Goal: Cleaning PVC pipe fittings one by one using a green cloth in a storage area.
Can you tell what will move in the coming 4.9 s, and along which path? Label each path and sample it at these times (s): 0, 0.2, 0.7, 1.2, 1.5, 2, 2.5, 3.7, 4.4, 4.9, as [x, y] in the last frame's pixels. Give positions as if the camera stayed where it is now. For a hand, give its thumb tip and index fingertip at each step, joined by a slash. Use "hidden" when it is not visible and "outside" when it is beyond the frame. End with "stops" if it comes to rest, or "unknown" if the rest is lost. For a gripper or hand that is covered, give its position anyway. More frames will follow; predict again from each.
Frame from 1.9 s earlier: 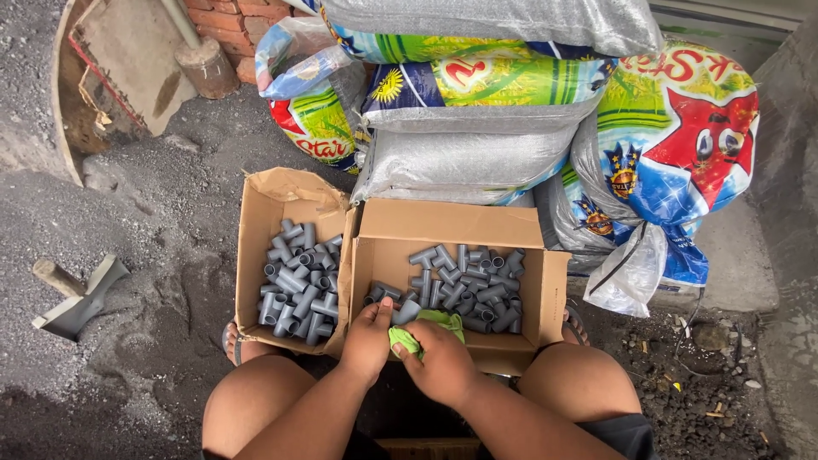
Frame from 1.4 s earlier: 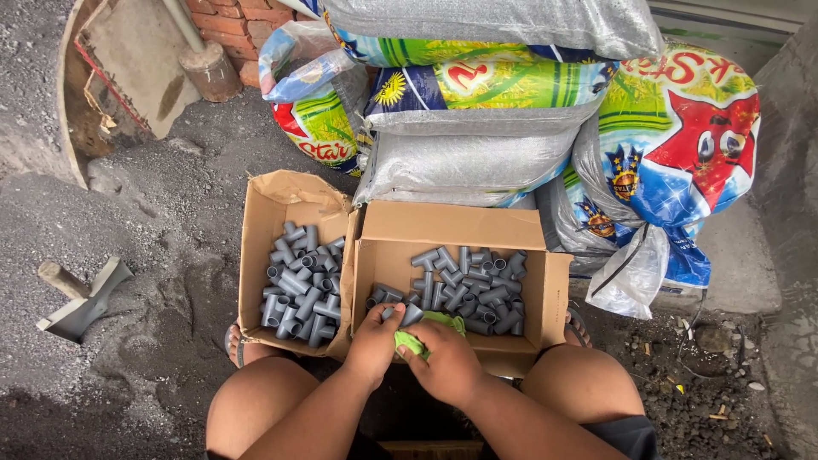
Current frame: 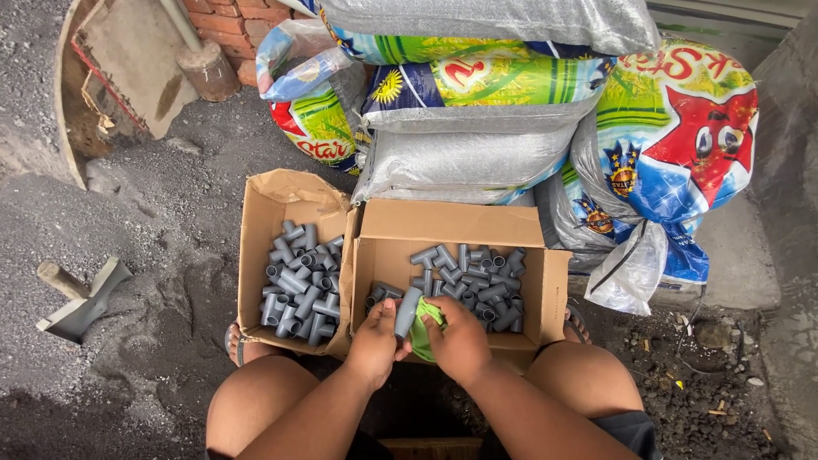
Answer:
green cloth: [426, 328] [421, 328] [417, 331] [407, 334] [391, 340] [388, 341] [400, 341] [407, 318] [380, 312] [374, 319]
gray PVC tee fitting: [406, 313] [403, 313] [398, 320] [381, 323] [368, 326] [370, 327] [382, 330] [389, 298] [376, 282] [363, 303]
left hand: [389, 299]/[407, 308] [392, 297]/[405, 301] [394, 310]/[408, 325] [368, 322]/[383, 329] [363, 325]/[373, 330] [362, 327]/[372, 332] [373, 323]/[383, 326] [379, 300]/[390, 289] [369, 292]/[370, 268] [355, 309]/[357, 290]
right hand: [426, 318]/[426, 302] [415, 334]/[414, 318] [417, 329]/[416, 313] [398, 351]/[387, 333] [383, 350]/[379, 331] [378, 358]/[370, 343] [399, 339]/[400, 327] [407, 304]/[408, 296] [384, 310]/[373, 297] [381, 309]/[377, 297]

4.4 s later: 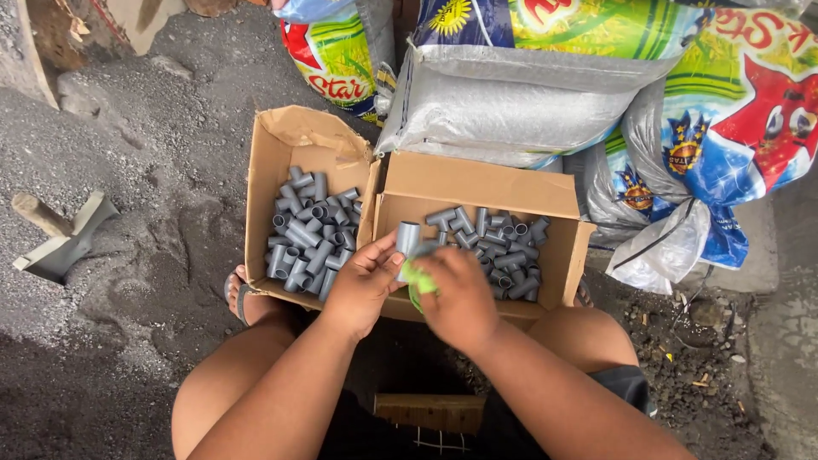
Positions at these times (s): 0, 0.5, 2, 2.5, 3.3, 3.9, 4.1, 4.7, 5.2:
green cloth: [417, 281] [403, 285] [532, 229] [542, 246] [526, 258] [518, 251] [524, 247] [506, 251] [509, 249]
gray PVC tee fitting: [406, 247] [388, 267] hidden hidden hidden hidden hidden hidden hidden
left hand: [400, 257]/[399, 230] [380, 273]/[381, 253] [501, 263]/[477, 228] [503, 247]/[499, 250] [511, 256]/[509, 249] [506, 250]/[492, 234] [509, 257]/[509, 248] [493, 240]/[489, 230] [482, 224]/[482, 218]
right hand: [420, 279]/[411, 264] [410, 275]/[407, 263] [528, 223]/[533, 218] [547, 250]/[550, 234] [527, 254]/[525, 242] [529, 242]/[519, 221] [536, 230]/[531, 214] [509, 255]/[503, 231] [519, 238]/[522, 250]

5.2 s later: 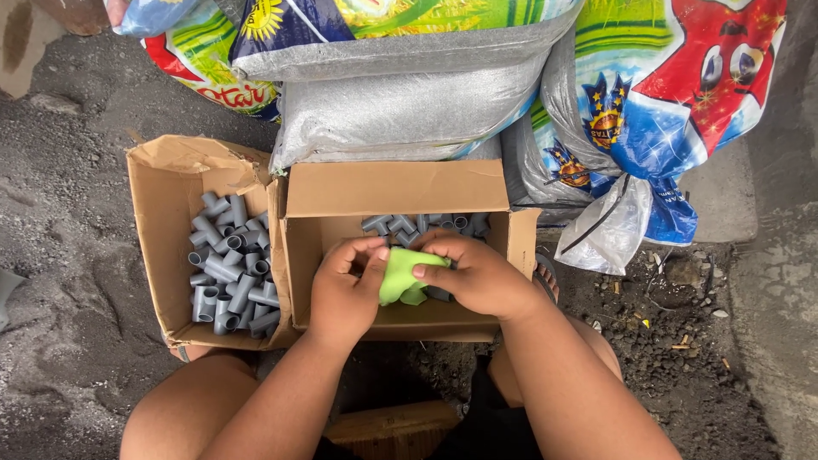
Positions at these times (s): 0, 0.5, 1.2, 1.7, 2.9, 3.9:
green cloth: [408, 275] [496, 242] [524, 233] [519, 238] [406, 317] [401, 317]
left hand: [376, 249]/[379, 241] [357, 271]/[352, 265] [415, 281]/[417, 251] [411, 271]/[388, 255] [374, 339]/[358, 315] [362, 337]/[349, 311]
right hand: [412, 265]/[420, 276] [539, 221]/[527, 214] [573, 214]/[573, 216] [554, 226]/[556, 220] [382, 339]/[375, 307] [364, 334]/[359, 304]

